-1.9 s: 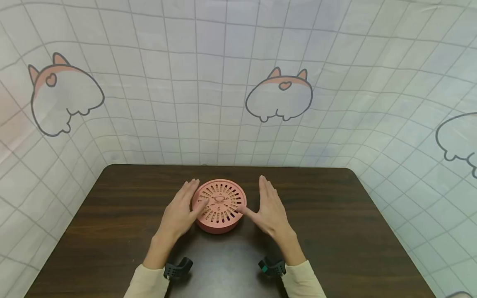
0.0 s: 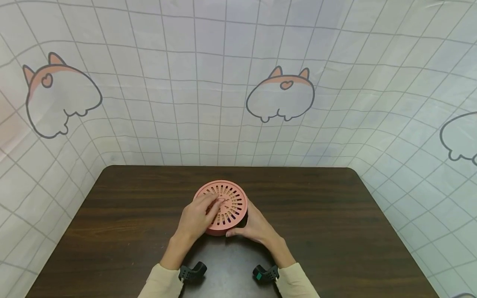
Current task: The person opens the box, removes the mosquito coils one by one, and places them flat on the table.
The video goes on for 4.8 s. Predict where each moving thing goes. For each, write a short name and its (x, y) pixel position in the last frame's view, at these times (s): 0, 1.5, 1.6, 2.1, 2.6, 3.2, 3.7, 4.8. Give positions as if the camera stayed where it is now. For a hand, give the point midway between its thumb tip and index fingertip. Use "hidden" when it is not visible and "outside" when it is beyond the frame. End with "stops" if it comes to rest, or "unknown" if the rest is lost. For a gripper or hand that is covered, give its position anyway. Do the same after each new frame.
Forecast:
pink slotted round lid: (221, 204) (212, 199) (209, 199) (196, 194) (175, 192) (167, 198) (165, 201) (165, 202)
left hand: (221, 198) (210, 193) (208, 193) (194, 188) (172, 186) (165, 192) stops

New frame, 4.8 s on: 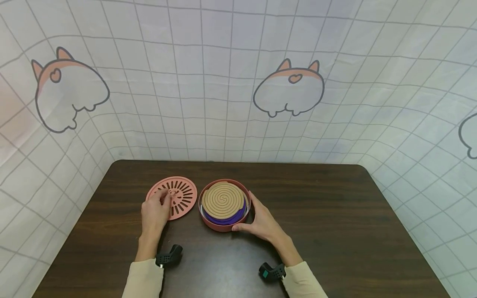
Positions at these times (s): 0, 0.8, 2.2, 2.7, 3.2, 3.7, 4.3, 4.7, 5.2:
left hand: (171, 190) (172, 181) (202, 187) stops

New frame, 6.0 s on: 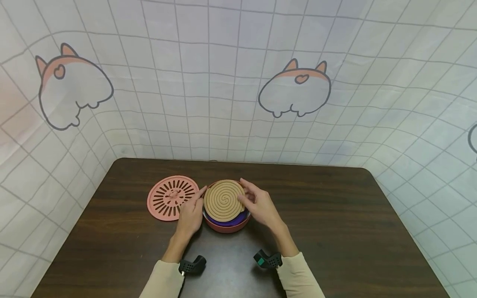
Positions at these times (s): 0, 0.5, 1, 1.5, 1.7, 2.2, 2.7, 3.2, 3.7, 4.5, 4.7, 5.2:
beige mosquito coil: (225, 200) (225, 202) (227, 199) (232, 191) (237, 185) (249, 177) (256, 176) (262, 177) (268, 178) (272, 180) stops
right hand: (239, 188) (237, 195) (240, 193) (245, 186) (249, 183) (260, 177) (266, 177) (271, 178) (275, 179) (279, 181) stops

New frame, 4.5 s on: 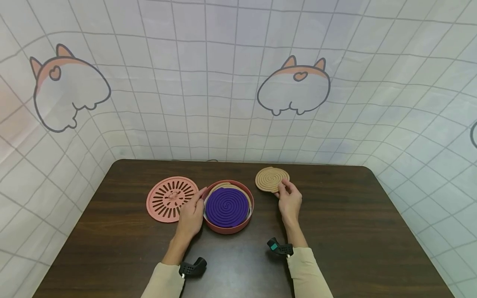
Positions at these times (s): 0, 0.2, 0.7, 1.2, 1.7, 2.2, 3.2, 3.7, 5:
right hand: (279, 180) (279, 181) (277, 183) (278, 185) (278, 181) (276, 177) (265, 176) (257, 179) (246, 188)

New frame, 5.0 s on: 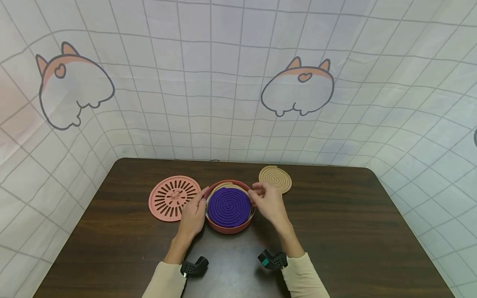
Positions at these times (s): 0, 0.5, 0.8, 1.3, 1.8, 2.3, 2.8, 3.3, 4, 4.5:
right hand: (249, 188) (248, 190) (246, 190) (244, 191) (240, 192) (236, 197) (236, 198) (237, 197) (240, 195) (244, 191)

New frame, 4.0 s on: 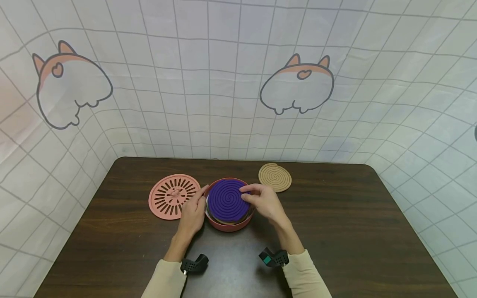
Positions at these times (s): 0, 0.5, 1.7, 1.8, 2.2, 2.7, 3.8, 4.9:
purple mosquito coil: (229, 200) (233, 197) (249, 185) (250, 184) (256, 180) (267, 177) (284, 174) (300, 178)
right hand: (240, 193) (244, 190) (260, 180) (261, 179) (267, 178) (276, 175) (292, 175) (306, 179)

